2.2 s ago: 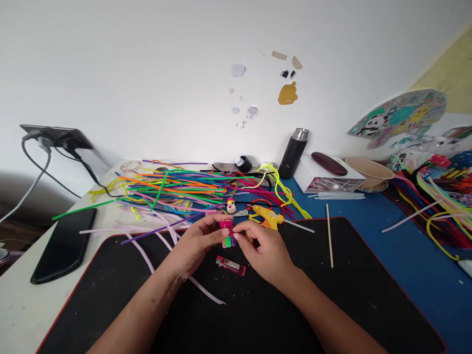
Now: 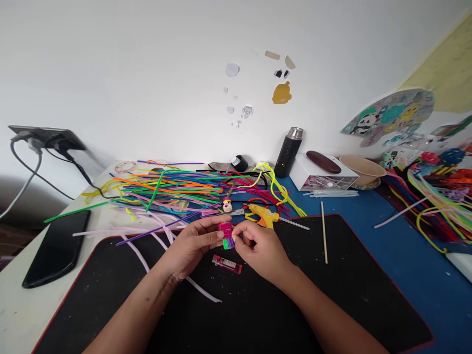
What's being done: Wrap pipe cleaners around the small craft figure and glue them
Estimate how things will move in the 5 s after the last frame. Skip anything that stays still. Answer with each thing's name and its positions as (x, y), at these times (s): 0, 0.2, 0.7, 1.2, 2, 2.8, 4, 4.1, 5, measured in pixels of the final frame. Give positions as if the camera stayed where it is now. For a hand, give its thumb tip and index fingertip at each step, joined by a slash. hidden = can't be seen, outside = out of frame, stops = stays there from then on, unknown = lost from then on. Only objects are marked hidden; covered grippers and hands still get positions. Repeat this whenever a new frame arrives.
small pink, green and purple pipe cleaner figure: (226, 235) (227, 234) (227, 235) (226, 236) (226, 236) (225, 236) (229, 242) stops
left hand: (227, 233)/(228, 218) (227, 232)/(228, 220) (233, 238)/(233, 223) (234, 238)/(233, 224) (234, 237)/(233, 225) (232, 235)/(230, 224) (235, 244)/(237, 223) (236, 245)/(238, 224) (238, 248)/(239, 225)

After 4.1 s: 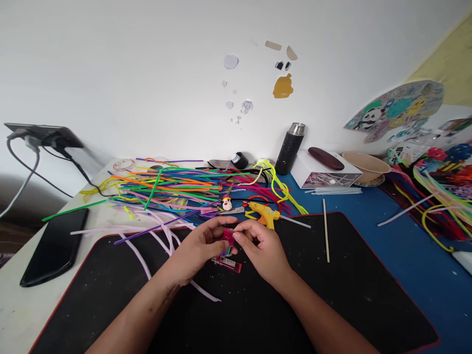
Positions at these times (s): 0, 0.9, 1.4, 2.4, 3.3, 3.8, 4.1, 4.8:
small pink, green and purple pipe cleaner figure: (229, 241) (230, 243) (230, 243) (233, 249) (235, 251) stops
right hand: (235, 233)/(235, 236) (234, 235)/(233, 236) (239, 229)/(235, 225) (232, 235)/(235, 239) (232, 235)/(238, 241) (233, 235)/(234, 241) (233, 235)/(238, 243) (234, 233)/(239, 243)

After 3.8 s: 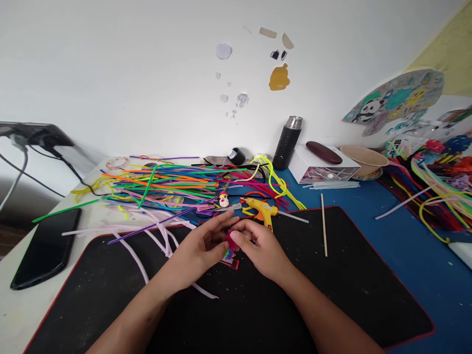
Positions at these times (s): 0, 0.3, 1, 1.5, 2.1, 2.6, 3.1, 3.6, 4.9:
small pink, green and purple pipe cleaner figure: (232, 247) (231, 247) (233, 247) (233, 242) (231, 240) (227, 234) (227, 235) (228, 235) (230, 234)
left hand: (235, 247)/(237, 210) (234, 244)/(237, 211) (234, 243)/(238, 212) (241, 265)/(243, 216) (238, 254)/(245, 223) (231, 241)/(241, 221) (231, 241)/(241, 222) (234, 242)/(241, 222) (239, 246)/(239, 214)
right hand: (229, 232)/(231, 237) (229, 232)/(235, 239) (230, 230)/(236, 239) (233, 227)/(236, 236) (234, 227)/(229, 229) (232, 227)/(230, 224) (227, 234)/(228, 234) (227, 234)/(229, 236) (229, 235)/(234, 237)

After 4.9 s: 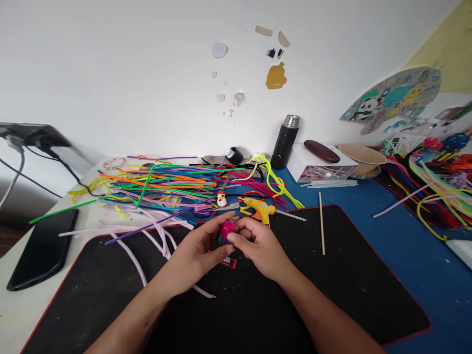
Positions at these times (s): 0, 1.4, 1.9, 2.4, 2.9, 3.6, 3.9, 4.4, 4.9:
small pink, green and purple pipe cleaner figure: (227, 233) (226, 235) (226, 235) (226, 234) (225, 235) (220, 230) (216, 228) (218, 230) (221, 226)
left hand: (236, 245)/(236, 213) (220, 229)/(231, 211) (222, 232)/(233, 219) (223, 230)/(231, 214) (220, 232)/(231, 217) (221, 231)/(225, 216) (224, 228)/(216, 217) (227, 230)/(218, 221) (223, 224)/(223, 214)
right hand: (225, 234)/(231, 237) (227, 237)/(231, 238) (227, 237)/(230, 239) (226, 237)/(227, 235) (226, 236)/(226, 238) (230, 228)/(227, 231) (234, 225)/(232, 224) (224, 239)/(230, 239) (230, 232)/(233, 236)

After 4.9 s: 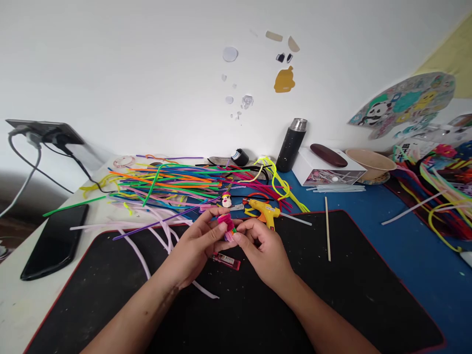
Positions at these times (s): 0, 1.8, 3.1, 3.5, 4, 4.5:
small pink, green and purple pipe cleaner figure: (226, 226) (224, 228) (231, 235) (227, 229) (231, 231) (232, 238)
left hand: (230, 224)/(229, 214) (230, 232)/(232, 216) (242, 241)/(242, 222) (232, 235)/(236, 216) (231, 233)/(237, 216) (234, 232)/(242, 223)

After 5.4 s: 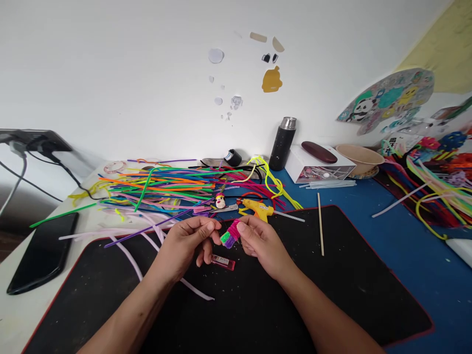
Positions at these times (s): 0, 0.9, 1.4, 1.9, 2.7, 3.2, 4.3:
left hand: (220, 221)/(219, 229) (223, 230)/(226, 222) (222, 234)/(228, 231) (221, 236)/(225, 237) (191, 206)/(186, 232) (231, 258)/(233, 217) (224, 236)/(235, 221)
right hand: (236, 222)/(236, 232) (229, 228)/(232, 237) (228, 229)/(231, 238) (225, 232)/(228, 239) (231, 227)/(233, 238) (230, 227)/(233, 239) (234, 225)/(235, 234)

